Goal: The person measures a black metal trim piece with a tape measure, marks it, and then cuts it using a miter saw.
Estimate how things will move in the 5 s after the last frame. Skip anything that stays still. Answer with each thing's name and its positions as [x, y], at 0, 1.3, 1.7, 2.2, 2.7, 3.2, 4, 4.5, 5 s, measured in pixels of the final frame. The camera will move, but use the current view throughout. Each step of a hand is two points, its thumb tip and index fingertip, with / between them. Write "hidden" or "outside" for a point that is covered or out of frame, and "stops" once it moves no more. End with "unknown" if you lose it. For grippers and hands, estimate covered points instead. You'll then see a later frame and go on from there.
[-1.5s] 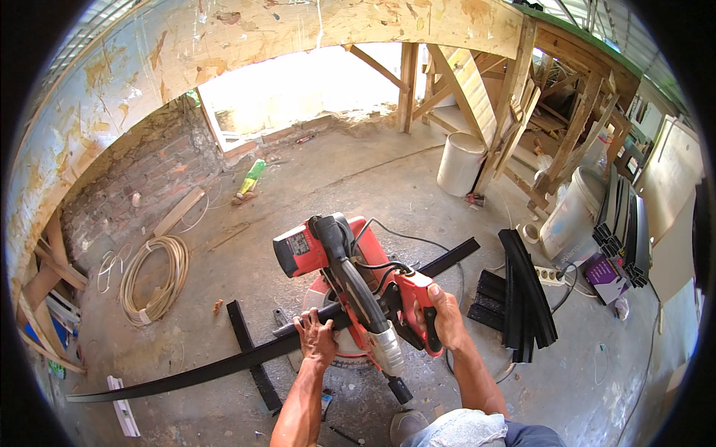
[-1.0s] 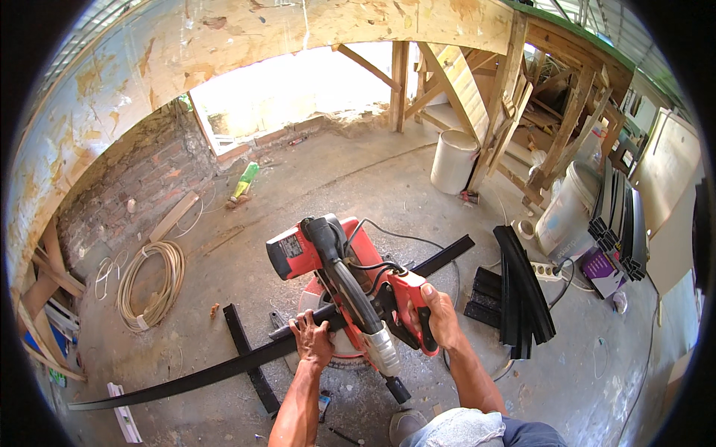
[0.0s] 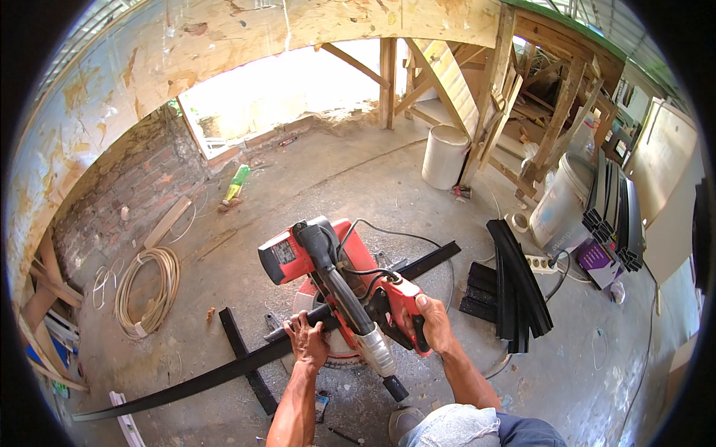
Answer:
red miter saw: [339, 295] [338, 259] [331, 255] stops
long black metal trim: [222, 374] [228, 366] [234, 353] [237, 427] [287, 433] [201, 424] stops
short black metal trim piece: [423, 265] [420, 267] [420, 267] [404, 273] [407, 272] [412, 287] [264, 245] [171, 294] [136, 319]
left hand: [326, 337]/[322, 325] [267, 368]/[255, 341] [231, 378]/[231, 357] [255, 441]/[250, 421] [279, 440]/[280, 421] [263, 419]/[262, 392] [291, 379]/[267, 339] [210, 326]/[200, 317] [167, 325]/[155, 314]
right hand: [423, 295]/[404, 315] [363, 173]/[350, 185] [412, 226]/[401, 227] [403, 276]/[396, 256] [403, 287]/[401, 250] [417, 288]/[408, 276] [298, 356]/[285, 341] [264, 398]/[252, 391] [305, 441]/[302, 436]

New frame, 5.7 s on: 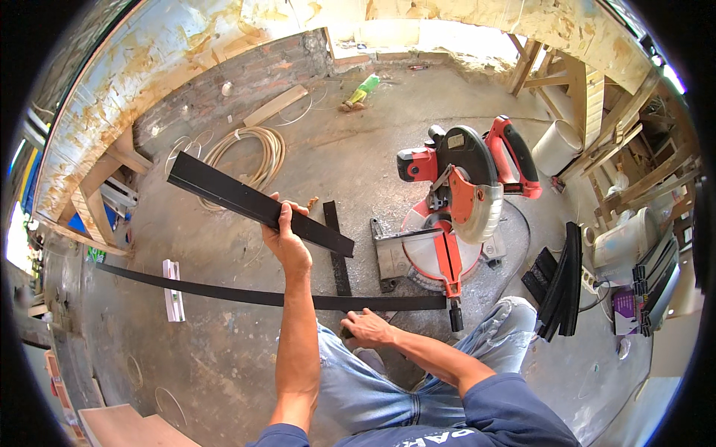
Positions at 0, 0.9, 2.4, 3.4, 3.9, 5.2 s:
short black metal trim piece: [263, 208] [344, 209] [316, 214] [302, 215] [293, 224] [298, 240]
black and yellow tape measure: [348, 331] [389, 247] [398, 251] [388, 250] [393, 253] [456, 246]
left hand: [286, 205]/[279, 194] [382, 237]/[376, 230] [307, 218]/[360, 215] [293, 218]/[346, 215] [262, 222]/[310, 209] [216, 233]/[259, 222]
right hand: [348, 336]/[351, 326] [376, 253]/[391, 214] [390, 253]/[391, 238] [380, 253]/[382, 238] [385, 256]/[387, 239] [441, 256]/[442, 237]

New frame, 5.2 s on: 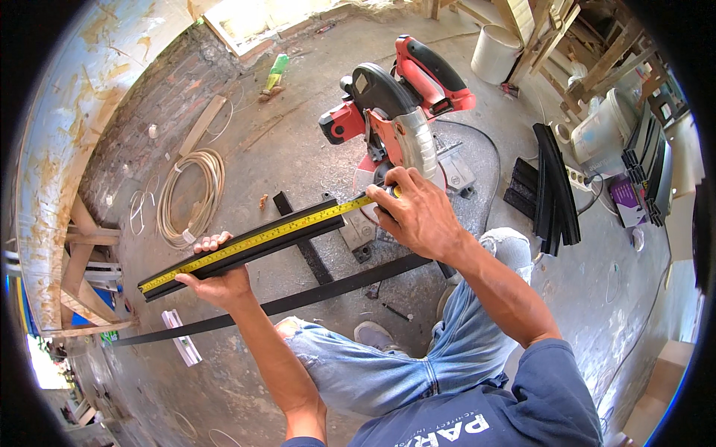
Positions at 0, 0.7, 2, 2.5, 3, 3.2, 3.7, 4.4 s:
short black metal trim piece: [241, 253] [240, 253] [248, 250] [255, 252] [262, 248] [262, 248] [251, 245] [281, 241]
black and yellow tape measure: [388, 198] [388, 198] [530, 236] hidden hidden hidden hidden hidden
left hand: [170, 278]/[198, 252] [171, 280]/[198, 252] [186, 284]/[203, 257] [195, 277]/[214, 252] [198, 266]/[221, 245] [198, 265]/[221, 246] [197, 274]/[216, 250] [261, 234]/[267, 231]
right hand: [384, 213]/[376, 192] [382, 212]/[376, 193] [526, 235]/[533, 222] [496, 261]/[496, 253] [345, 224]/[343, 233] [348, 229]/[348, 233] [396, 308]/[397, 304] [387, 340]/[392, 325]

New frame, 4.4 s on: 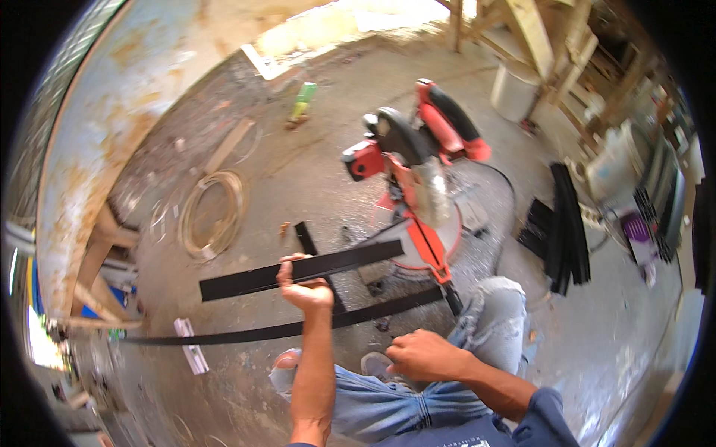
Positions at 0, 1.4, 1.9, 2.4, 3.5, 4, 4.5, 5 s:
short black metal trim piece: [300, 270] [384, 271] [387, 274] [383, 275] [325, 282] [306, 283] stops
left hand: [281, 262]/[287, 259] [384, 310]/[397, 300] [386, 312]/[404, 303] [382, 312]/[401, 302] [282, 267]/[299, 264] [229, 295]/[253, 291] [237, 309]/[248, 297] [236, 311]/[247, 299]
right hand: [392, 372]/[398, 358] [386, 279]/[391, 239] [385, 273]/[393, 238] [380, 277]/[387, 239] [387, 300]/[381, 274] [384, 267]/[383, 252] [381, 264]/[378, 260] [384, 265]/[379, 260]

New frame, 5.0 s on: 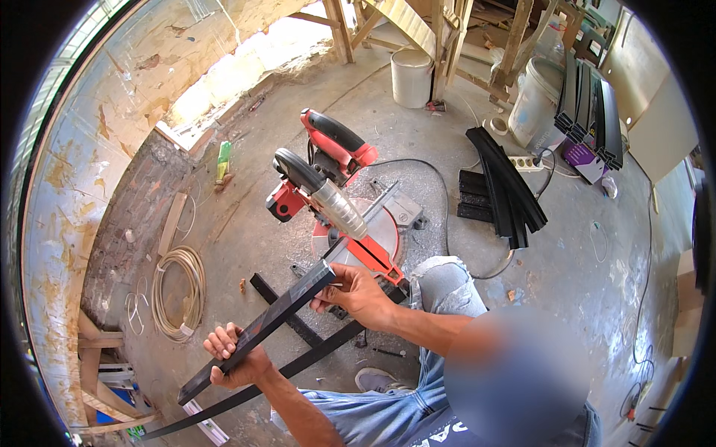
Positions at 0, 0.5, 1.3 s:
short black metal trim piece: [260, 329] [258, 306] [315, 287]
left hand: [212, 371]/[220, 358] [278, 320]/[246, 314] [327, 298]/[322, 279]
right hand: [316, 291]/[312, 288] [435, 248]/[436, 226] [355, 284]/[350, 268]

